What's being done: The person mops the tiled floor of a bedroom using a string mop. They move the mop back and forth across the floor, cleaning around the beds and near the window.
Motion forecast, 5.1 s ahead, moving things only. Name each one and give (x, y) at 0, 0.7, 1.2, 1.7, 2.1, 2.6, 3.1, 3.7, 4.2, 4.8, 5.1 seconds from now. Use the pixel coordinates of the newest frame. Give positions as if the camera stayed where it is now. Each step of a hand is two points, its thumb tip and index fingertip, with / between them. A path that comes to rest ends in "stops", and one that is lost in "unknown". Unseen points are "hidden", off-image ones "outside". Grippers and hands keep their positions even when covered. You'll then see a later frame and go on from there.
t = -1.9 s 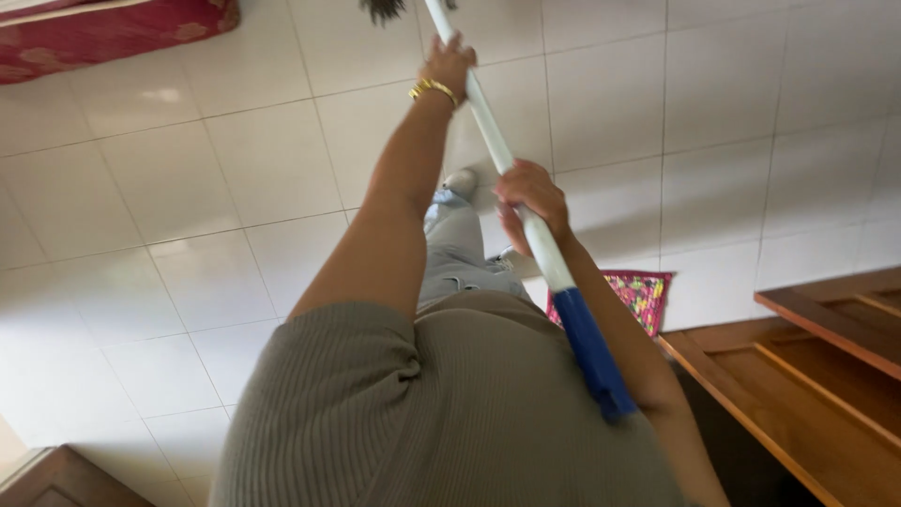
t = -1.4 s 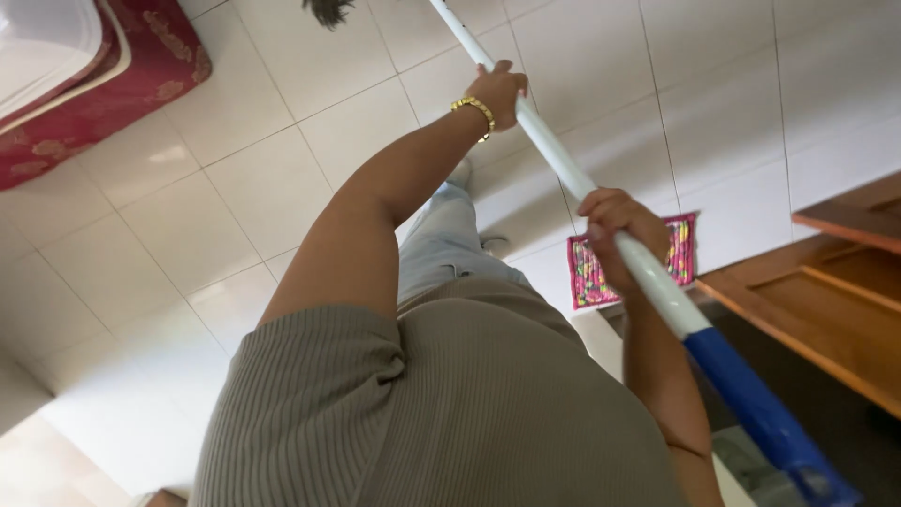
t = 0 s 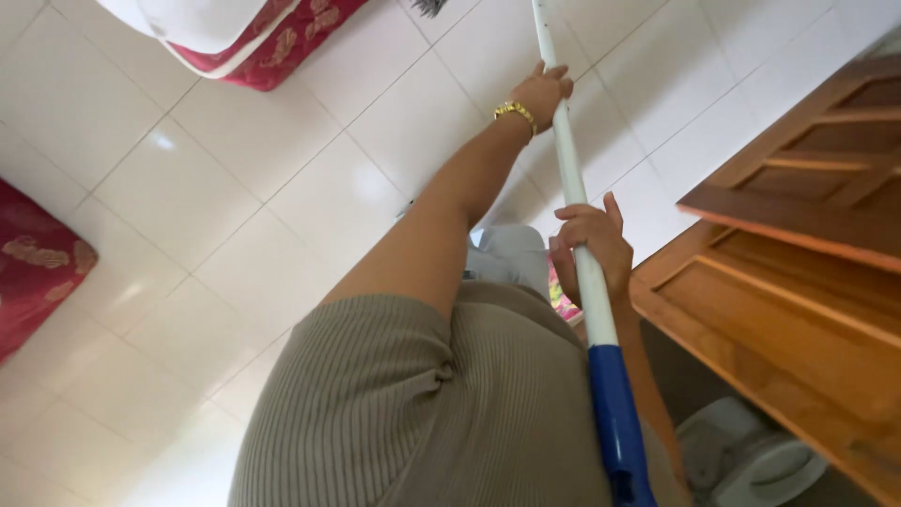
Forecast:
string mop with white pole and blue grip: (565, 141) (748, 9) outside outside outside outside outside outside outside outside outside
left hand: (557, 106)/(564, 96) (707, 0)/outside outside outside outside outside outside outside outside outside outside
right hand: (553, 236)/(566, 246) (833, 49)/(826, 57) outside outside outside outside outside outside outside outside outside

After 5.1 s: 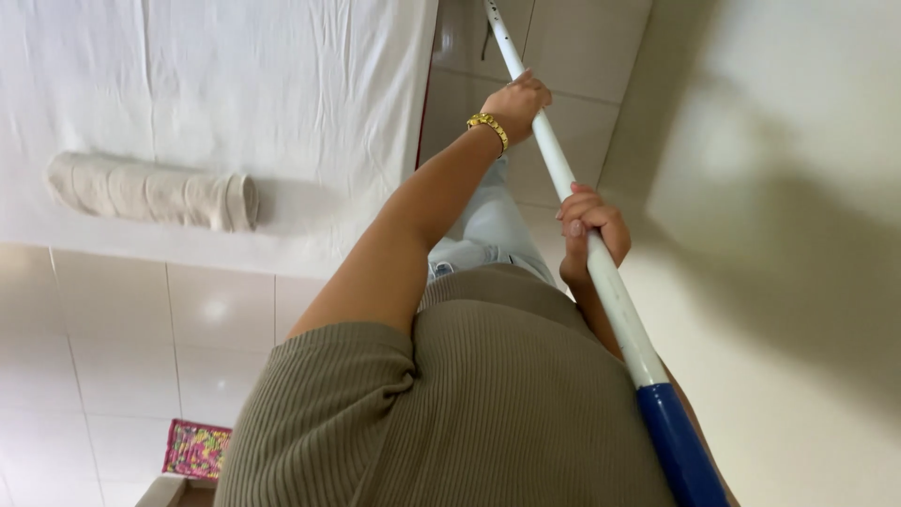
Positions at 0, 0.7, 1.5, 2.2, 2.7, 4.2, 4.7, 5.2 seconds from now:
string mop with white pole and blue grip: (549, 146) outside outside outside outside outside outside outside
left hand: (529, 122)/(545, 103) outside outside outside outside outside outside outside
right hand: (575, 216)/(581, 224) outside outside outside outside outside outside outside

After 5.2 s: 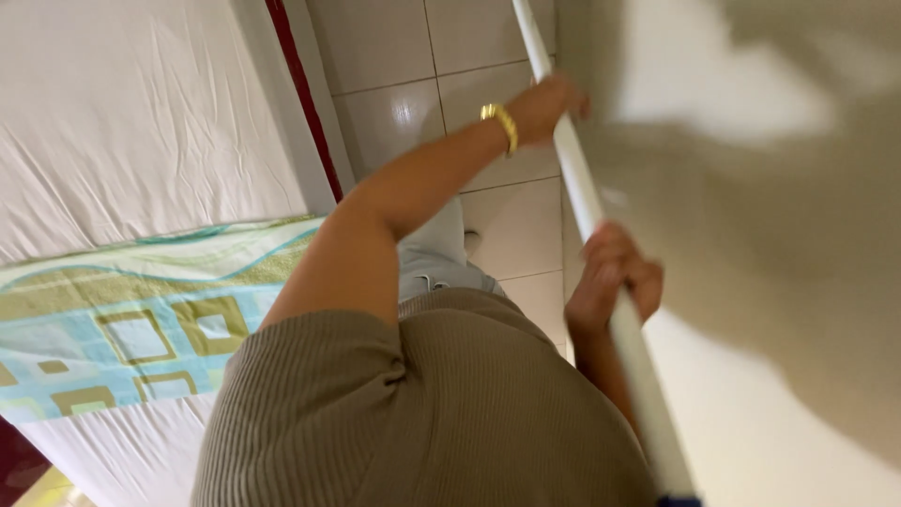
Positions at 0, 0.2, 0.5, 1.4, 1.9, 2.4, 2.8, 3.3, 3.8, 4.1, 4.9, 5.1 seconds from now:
string mop with white pole and blue grip: (573, 161) (582, 164) (609, 156) (595, 208) (630, 322) (595, 217) (620, 138) (678, 242) (636, 255) (615, 210) (625, 246) (599, 224)
left hand: (565, 131)/(585, 116) (568, 151)/(583, 131) (587, 133)/(603, 114) (576, 155)/(583, 145) (635, 247)/(628, 241) (565, 157)/(584, 145) (584, 98)/(605, 86) (653, 211)/(646, 190) (620, 210)/(622, 190) (590, 165)/(596, 152) (603, 202)/(604, 194) (582, 179)/(593, 155)
right hand: (615, 267)/(617, 274) (629, 256)/(627, 262) (670, 239)/(665, 251) (624, 293)/(623, 290) (656, 478)/(652, 464) (613, 313)/(615, 316) (661, 204)/(654, 210) (788, 360)/(766, 344) (687, 378)/(687, 376) (661, 300)/(657, 298) (667, 339)/(658, 336) (630, 307)/(625, 300)

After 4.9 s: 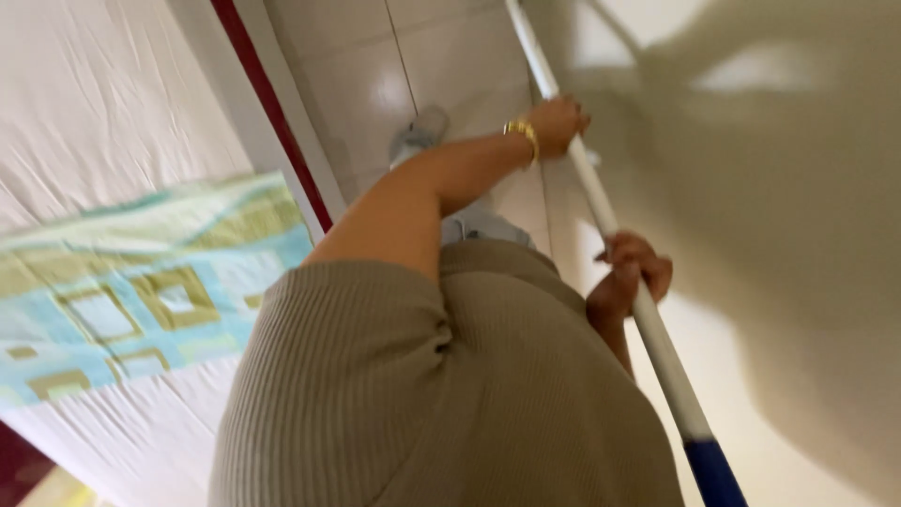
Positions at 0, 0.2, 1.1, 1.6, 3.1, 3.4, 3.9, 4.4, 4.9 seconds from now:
string mop with white pole and blue grip: (588, 179) (563, 160) (494, 317) (505, 346) (529, 438) (584, 455) (607, 484) outside outside
left hand: (570, 142)/(571, 134) (548, 121)/(557, 94) (485, 265)/(481, 257) (484, 284)/(493, 277) (508, 378)/(509, 371) (567, 389)/(576, 386) (593, 418)/(596, 413) (524, 453)/(516, 446) (577, 458)/(583, 453)
right hand: (626, 262)/(619, 262) (590, 236)/(586, 230) (524, 404)/(530, 403) (526, 443)/(530, 443) outside outside outside outside outside

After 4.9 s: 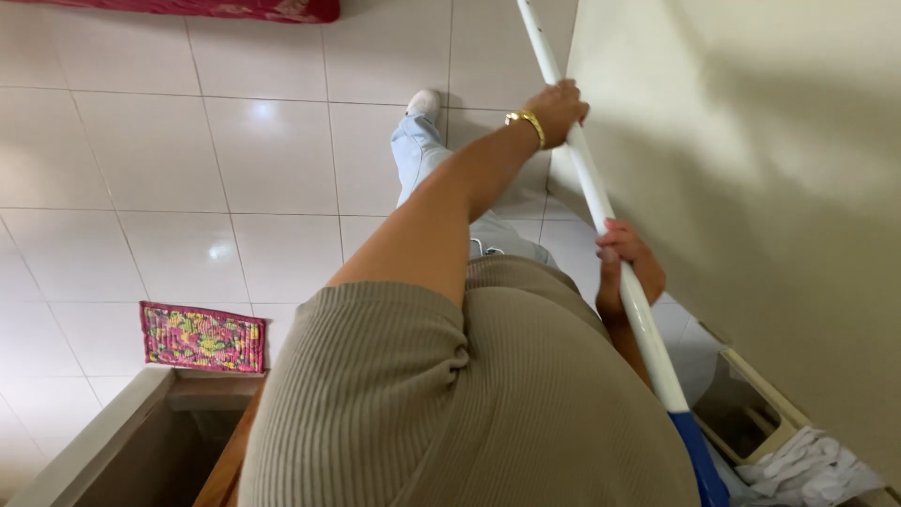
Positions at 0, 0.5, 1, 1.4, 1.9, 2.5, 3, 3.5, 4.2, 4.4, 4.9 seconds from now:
string mop with white pole and blue grip: (586, 169) (597, 244) (493, 294) (585, 307) (646, 336) (769, 440) hidden hidden hidden hidden hidden
left hand: (564, 127)/(576, 123) (592, 197)/(589, 189) (483, 242)/(471, 237) (558, 250)/(563, 243) (623, 274)/(628, 266) (711, 287)/(678, 278) unknown
right hand: (609, 245)/(604, 247) (618, 332)/(615, 327) (528, 376)/(533, 377) (625, 403)/(622, 403) (684, 443)/(682, 440) outside unknown

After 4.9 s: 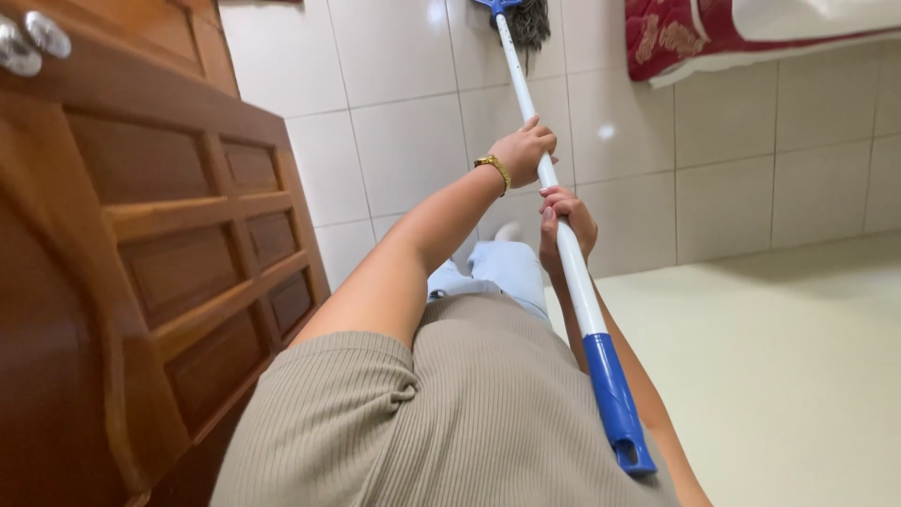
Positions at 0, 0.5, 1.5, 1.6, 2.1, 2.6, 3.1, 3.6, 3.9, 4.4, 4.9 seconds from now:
string mop with white pole and blue grip: (545, 170) (474, 213) (451, 147) (453, 130) (463, 31) outside outside outside outside outside outside
left hand: (553, 162)/(546, 154) (487, 212)/(484, 207) (461, 146)/(461, 141) (463, 131)/(462, 127) (472, 34)/(470, 33) outside outside outside outside outside outside
right hand: (551, 204)/(554, 212) (463, 229)/(464, 234) (441, 161)/(443, 164) (443, 145)/(445, 147) (457, 40)/(459, 40) outside outside outside outside outside outside

